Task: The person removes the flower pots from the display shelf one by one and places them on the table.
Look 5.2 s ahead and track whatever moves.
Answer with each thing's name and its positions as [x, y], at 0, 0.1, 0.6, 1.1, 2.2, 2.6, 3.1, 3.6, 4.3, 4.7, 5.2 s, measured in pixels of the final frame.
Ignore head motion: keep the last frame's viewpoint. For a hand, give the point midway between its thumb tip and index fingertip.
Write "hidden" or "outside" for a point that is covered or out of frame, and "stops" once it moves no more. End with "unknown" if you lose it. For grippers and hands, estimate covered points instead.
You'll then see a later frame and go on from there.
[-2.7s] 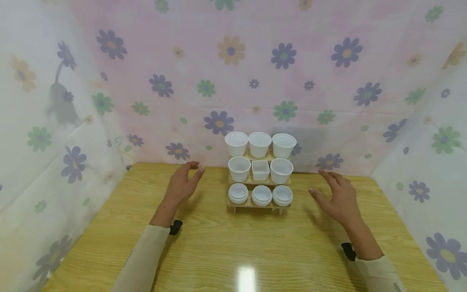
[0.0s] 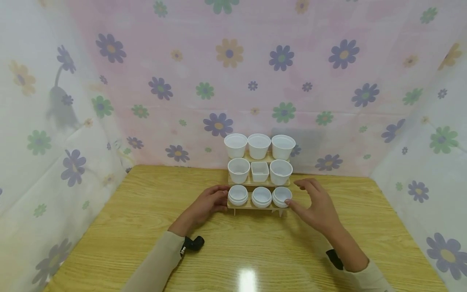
small round white pot: [282, 196] [282, 196] [282, 196] [282, 196] [285, 194] [284, 194] [282, 195] [277, 197] [268, 200] [263, 203] [256, 208]
right hand: [286, 193] [285, 194] [279, 198] [278, 198] [281, 196] [280, 196] [277, 197] [272, 199] [262, 202] [257, 204] [251, 209]

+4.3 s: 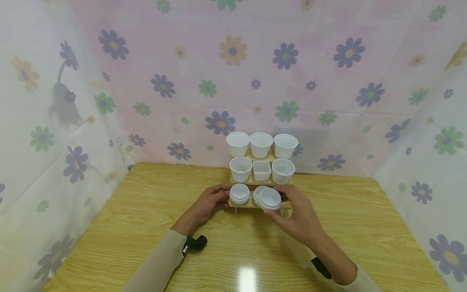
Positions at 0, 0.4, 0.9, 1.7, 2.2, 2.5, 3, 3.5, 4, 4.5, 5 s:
small round white pot: [270, 200] [265, 202] [258, 207] [248, 217] [243, 218] [241, 219] stops
right hand: [264, 201] [259, 203] [253, 208] [244, 218] [238, 220] [236, 220] [236, 223] [234, 224] [235, 223] [238, 215] [244, 207]

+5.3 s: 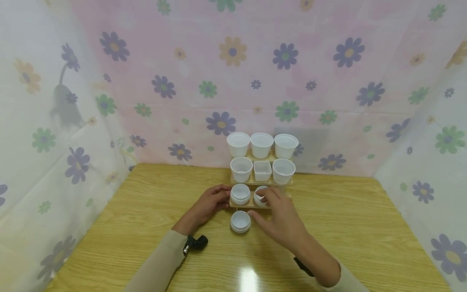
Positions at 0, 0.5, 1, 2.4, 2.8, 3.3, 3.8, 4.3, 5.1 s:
small round white pot: [262, 195] [262, 195] [262, 195] [263, 195] [264, 196] [265, 198] [265, 200] [265, 202] [264, 210]
right hand: [248, 204] [254, 199] [256, 198] [257, 197] [257, 197] [258, 197] [257, 199] [258, 202] [257, 211]

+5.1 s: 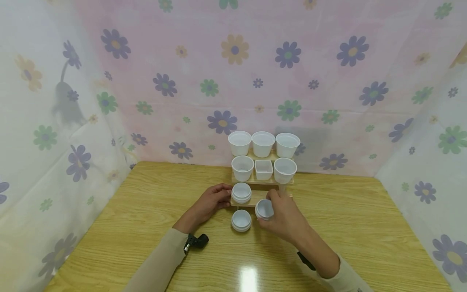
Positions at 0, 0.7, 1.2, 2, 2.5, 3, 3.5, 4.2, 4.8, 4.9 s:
small round white pot: [265, 209] [263, 214] [263, 217] [261, 220] stops
right hand: [258, 211] [257, 216] [257, 218] stops

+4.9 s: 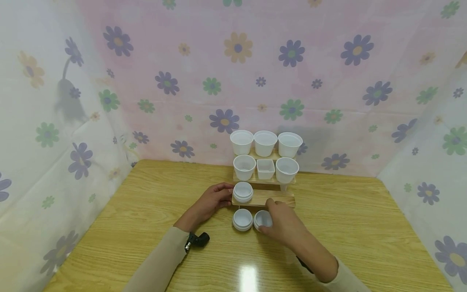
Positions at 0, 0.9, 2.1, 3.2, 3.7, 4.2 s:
right hand: [258, 221] [257, 208] [249, 198] [238, 193] stops

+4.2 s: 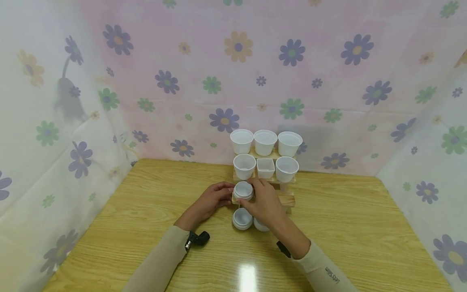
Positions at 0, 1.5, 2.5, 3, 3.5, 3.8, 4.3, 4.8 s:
small round white pot: [243, 191] [249, 194] [258, 195] [261, 198] [268, 201] [272, 204] [279, 208] [281, 211]
right hand: [238, 192] [242, 195] [254, 197] [255, 198] [260, 203] [265, 204] [272, 209] [275, 212]

